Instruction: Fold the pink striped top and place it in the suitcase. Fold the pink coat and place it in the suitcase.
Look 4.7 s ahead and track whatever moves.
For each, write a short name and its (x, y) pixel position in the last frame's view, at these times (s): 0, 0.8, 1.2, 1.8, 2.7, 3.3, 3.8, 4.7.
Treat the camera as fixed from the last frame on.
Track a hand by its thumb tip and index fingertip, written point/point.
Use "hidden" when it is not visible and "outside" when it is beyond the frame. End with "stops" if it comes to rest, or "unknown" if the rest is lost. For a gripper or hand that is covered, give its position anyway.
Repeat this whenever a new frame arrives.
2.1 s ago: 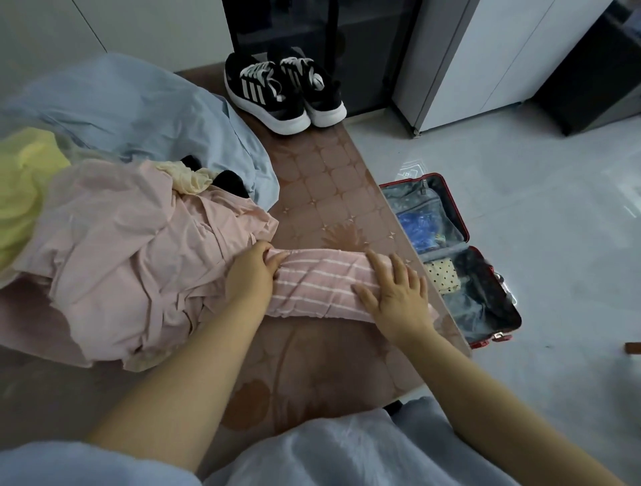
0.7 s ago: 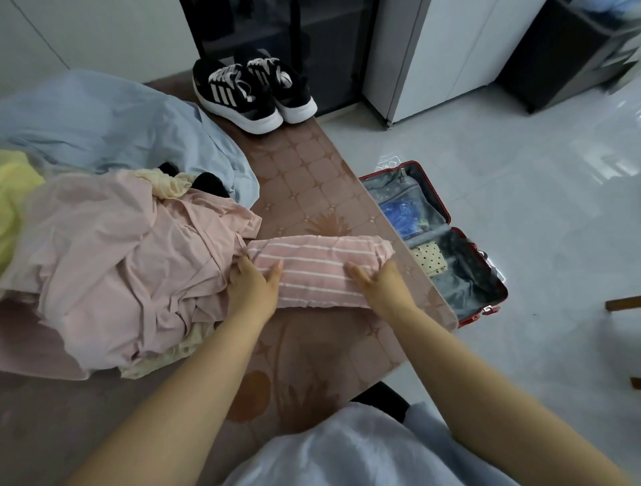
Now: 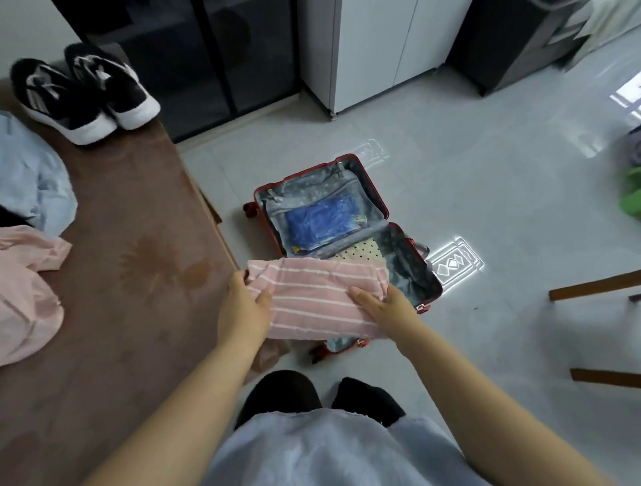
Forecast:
pink striped top: (317, 298) (382, 256) (359, 256) (365, 248) stops
pink hooded coat: (22, 291) (22, 291) (22, 291) (22, 291) (22, 291) (82, 272) (96, 263) (152, 287)
left hand: (265, 284)/(246, 273) (357, 259)/(345, 246) (343, 276)/(337, 266) (374, 229)/(360, 212) (194, 272)/(174, 240) outside outside outside
right hand: (352, 288)/(359, 282) (396, 244)/(399, 242) (357, 267)/(359, 256) (384, 236)/(387, 217) (225, 279)/(235, 247) outside outside outside

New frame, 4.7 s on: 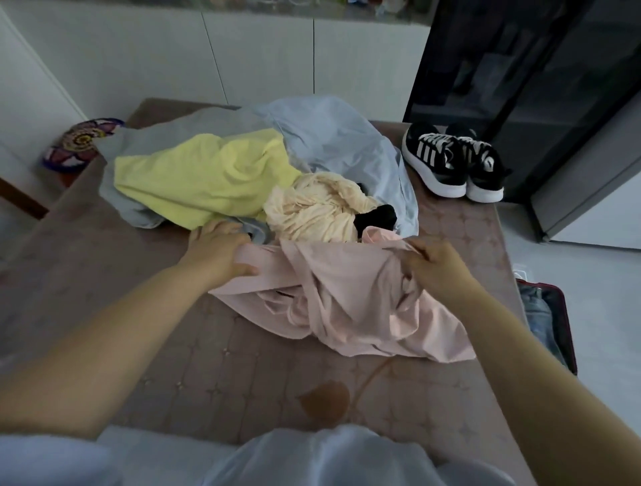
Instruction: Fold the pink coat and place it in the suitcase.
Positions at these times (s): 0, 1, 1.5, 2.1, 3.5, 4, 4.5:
pink hooded coat: (346, 296) (387, 218) (433, 228) (455, 274) (343, 246) (364, 229) (369, 224)
left hand: (260, 267)/(253, 236) (331, 31)/(318, 13) (479, 113)/(471, 98) (376, 259)/(385, 247) (258, 236)/(247, 203) unknown
right hand: (398, 252)/(397, 265) (550, 278)/(546, 288) (461, 262)/(496, 231) (561, 180)/(558, 185) (412, 304)/(428, 310) (517, 234)/(521, 243) (489, 189)/(488, 185)

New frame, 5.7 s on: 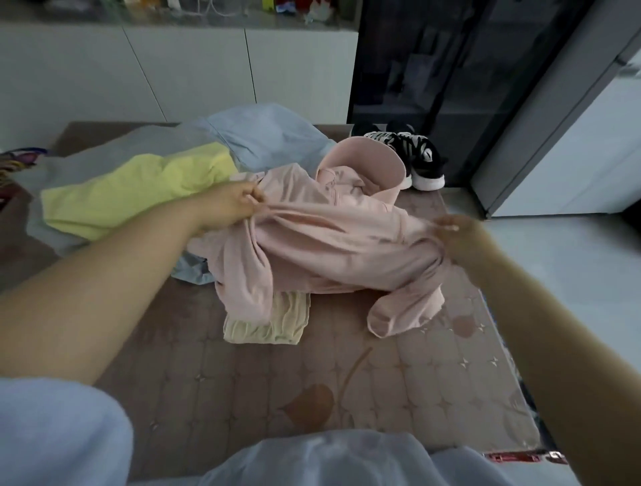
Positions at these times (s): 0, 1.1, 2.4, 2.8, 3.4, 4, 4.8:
pink hooded coat: (330, 240) (320, 278) (290, 265) (312, 280) (312, 271) (335, 280) (296, 263)
left hand: (274, 212)/(271, 209) (202, 263)/(200, 256) (67, 201)/(63, 216) (95, 233)/(89, 237) (251, 234)/(260, 229) (258, 242)/(256, 228) (151, 178)/(117, 182)
right hand: (426, 232)/(422, 232) (305, 331)/(299, 323) (314, 168)/(332, 188) (279, 252)/(286, 249) (244, 280)/(259, 229) (410, 242)/(404, 247) (377, 260)/(387, 268)

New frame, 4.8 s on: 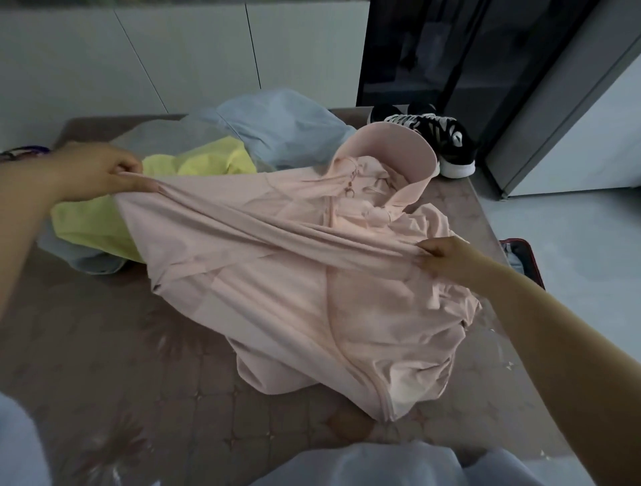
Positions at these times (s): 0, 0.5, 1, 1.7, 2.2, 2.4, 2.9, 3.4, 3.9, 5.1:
left hand: (169, 186)/(132, 191) (182, 216)/(148, 202) (243, 226)/(248, 196) (335, 293)/(337, 271) (362, 302)/(371, 274) (387, 293)/(396, 260) (357, 321)/(370, 264) (325, 345)/(340, 287) (347, 320)/(361, 269) (356, 266)/(348, 258)
right hand: (415, 261)/(426, 271) (425, 229)/(421, 245) (432, 254)/(438, 239) (513, 211)/(518, 215) (441, 290)/(447, 308) (455, 281)/(456, 293) (478, 211)/(493, 214) (435, 268)/(432, 261) (531, 189)/(525, 185) (465, 264)/(452, 256)

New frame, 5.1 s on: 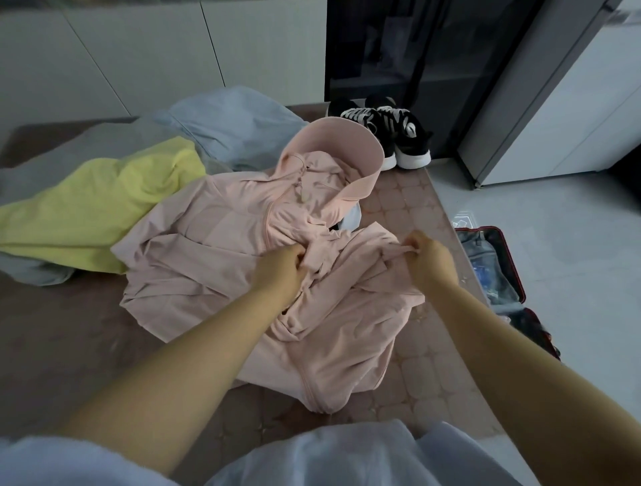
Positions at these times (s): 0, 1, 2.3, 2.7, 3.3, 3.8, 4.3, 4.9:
pink hooded coat: (285, 271) (291, 274) (294, 276) (299, 276) (296, 272) (286, 289) (289, 291) (306, 233)
left hand: (307, 260)/(301, 253) (209, 300)/(189, 275) (176, 250)/(174, 253) (186, 245)/(181, 249) (191, 238)/(180, 219) (197, 177)/(189, 156) (214, 217)/(204, 173) (204, 105)/(200, 102)
right hand: (416, 253)/(404, 246) (414, 290)/(406, 283) (411, 242)/(421, 241) (393, 253)/(408, 228) (381, 175)/(369, 172) (364, 305)/(325, 278) (347, 235)/(380, 216) (418, 131)/(423, 128)

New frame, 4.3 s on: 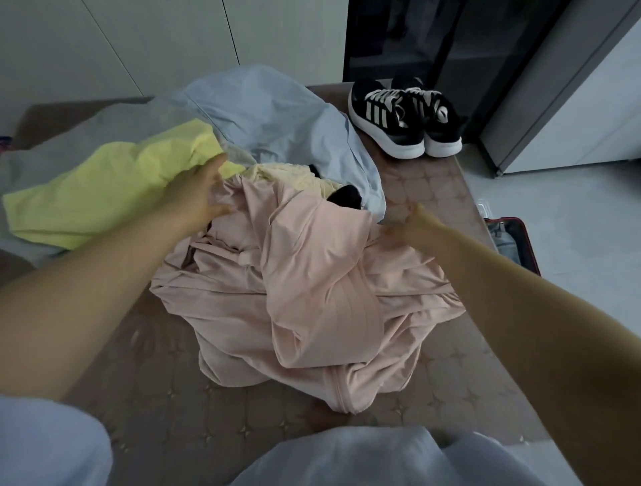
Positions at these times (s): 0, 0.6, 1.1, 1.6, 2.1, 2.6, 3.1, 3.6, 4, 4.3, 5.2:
pink hooded coat: (311, 286) (331, 227) (322, 237) (326, 241) (334, 243) (335, 254) (329, 251) (332, 248) (329, 252) (331, 267) (348, 252)
left hand: (235, 207)/(225, 160) (226, 86)/(221, 83) (229, 250)/(221, 214) (217, 308)/(206, 317) (195, 289)/(179, 282) (216, 325)/(215, 302) (184, 371)/(177, 333) (201, 343)/(193, 317) (168, 317)/(154, 334) (239, 335)/(222, 339) (225, 196)/(243, 172)
right hand: (373, 228)/(408, 209) (459, 117)/(467, 114) (447, 254)/(450, 241) (450, 259)/(457, 271) (535, 235)/(537, 233) (472, 305)/(489, 264) (491, 288)/(483, 273) (442, 339)/(434, 320) (332, 357)/(340, 351) (253, 364)/(261, 313) (364, 304)/(353, 281)

